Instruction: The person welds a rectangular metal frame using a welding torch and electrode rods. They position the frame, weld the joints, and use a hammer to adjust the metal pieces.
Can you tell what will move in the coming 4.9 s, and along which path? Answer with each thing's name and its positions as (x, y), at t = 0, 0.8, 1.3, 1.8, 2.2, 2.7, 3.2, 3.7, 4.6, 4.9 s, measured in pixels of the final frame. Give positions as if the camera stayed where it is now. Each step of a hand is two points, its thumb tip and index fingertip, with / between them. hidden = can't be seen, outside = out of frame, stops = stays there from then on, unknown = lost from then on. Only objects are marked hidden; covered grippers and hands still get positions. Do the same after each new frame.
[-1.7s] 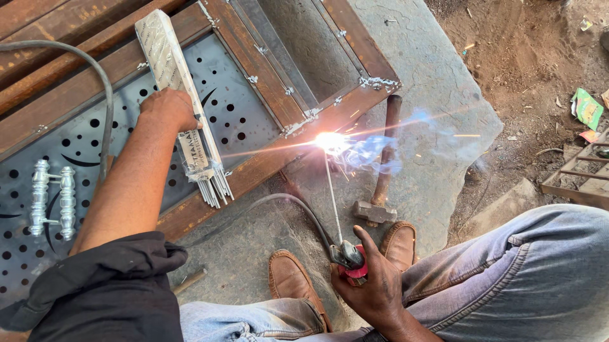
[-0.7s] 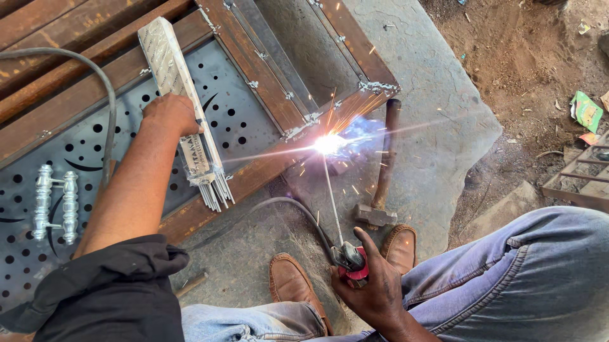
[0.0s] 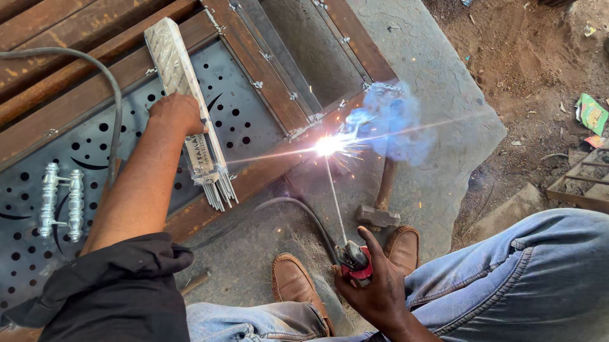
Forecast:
red electrode holder with welding rod: (357, 262) (366, 280) (322, 298) (319, 284) (315, 288) stops
right hand: (336, 270)/(364, 226) (340, 291)/(378, 247) (324, 316)/(318, 261) (320, 300)/(314, 250) (317, 301)/(311, 258) (318, 304)/(313, 259) (320, 307)/(313, 260) (319, 306)/(313, 256) (319, 304)/(312, 257) (320, 301)/(312, 256)

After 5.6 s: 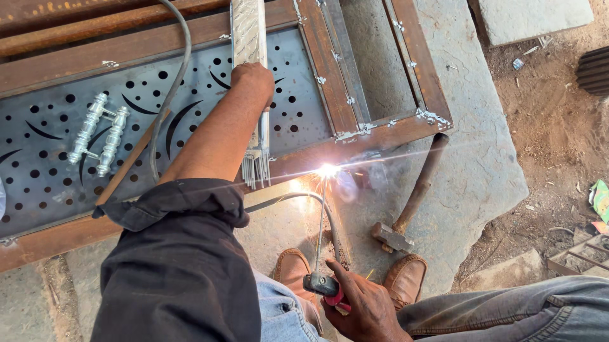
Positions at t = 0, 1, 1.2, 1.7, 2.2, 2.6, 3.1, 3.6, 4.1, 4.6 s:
red electrode holder with welding rod: (327, 289) (348, 280) (347, 279) (346, 279) (344, 279) (342, 278) stops
right hand: (327, 305)/(332, 258) (335, 290)/(353, 249) (333, 287)/(352, 251) (333, 287)/(351, 250) (331, 288)/(349, 251) (331, 286)/(348, 249) (331, 286)/(347, 248) stops

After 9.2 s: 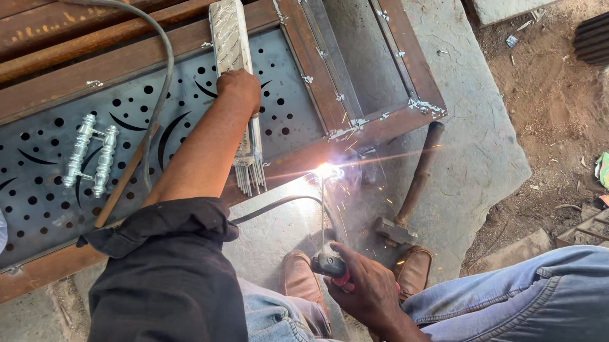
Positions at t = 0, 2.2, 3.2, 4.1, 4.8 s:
red electrode holder with welding rod: (334, 270) hidden outside hidden hidden
white plastic bag of metal parts: (3, 232) (22, 183) outside hidden hidden
left hand: (251, 114)/(243, 89) outside outside unknown
right hand: (330, 281)/(336, 244) (445, 125)/(459, 106) outside unknown

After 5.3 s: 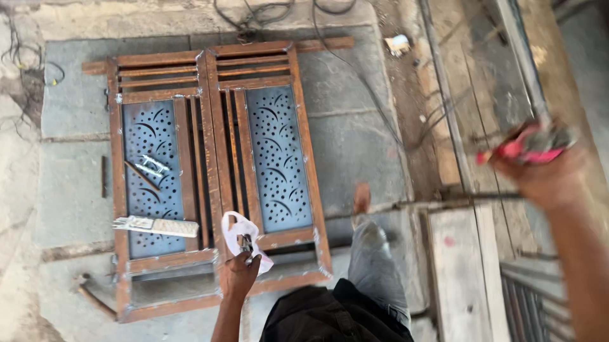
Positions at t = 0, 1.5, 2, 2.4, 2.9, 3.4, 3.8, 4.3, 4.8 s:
red electrode holder with welding rod: (528, 146) (328, 63) (324, 72) stops
white plastic bag of metal parts: (245, 241) (274, 101) (276, 111) (279, 110) (275, 113) stops
left hand: (260, 255)/(250, 251) (293, 107)/(291, 113) (286, 116)/(281, 120) (293, 115)/(288, 116) (275, 124)/(263, 122) (293, 123)/(293, 126) (280, 129)/(277, 131) (285, 126)/(283, 127) (291, 120)/(283, 123)
right hand: (512, 160)/(528, 137) (319, 62)/(317, 51) (307, 71)/(311, 59) (292, 110)/(287, 113) (273, 104)/(269, 103) (284, 117)/(271, 111) (281, 113)/(270, 112) (272, 108)/(261, 115) (277, 111)/(268, 112)

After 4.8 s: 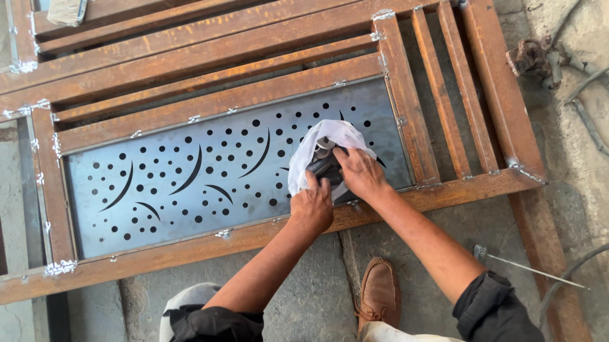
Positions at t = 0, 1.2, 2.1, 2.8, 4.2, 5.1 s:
steel barrel hinge: (324, 165) (477, 277) (473, 285) (480, 274) (420, 218) (425, 218)
left hand: (326, 200)/(321, 182) (429, 279)/(435, 236) (433, 284)/(442, 250) (450, 271)/(452, 252) (401, 218)/(403, 223) (417, 218)/(417, 222)
right hand: (337, 162)/(328, 141) (502, 302)/(501, 265) (512, 328)/(517, 282) (512, 293)/(513, 270) (444, 208)/(443, 206) (441, 211)/(440, 211)

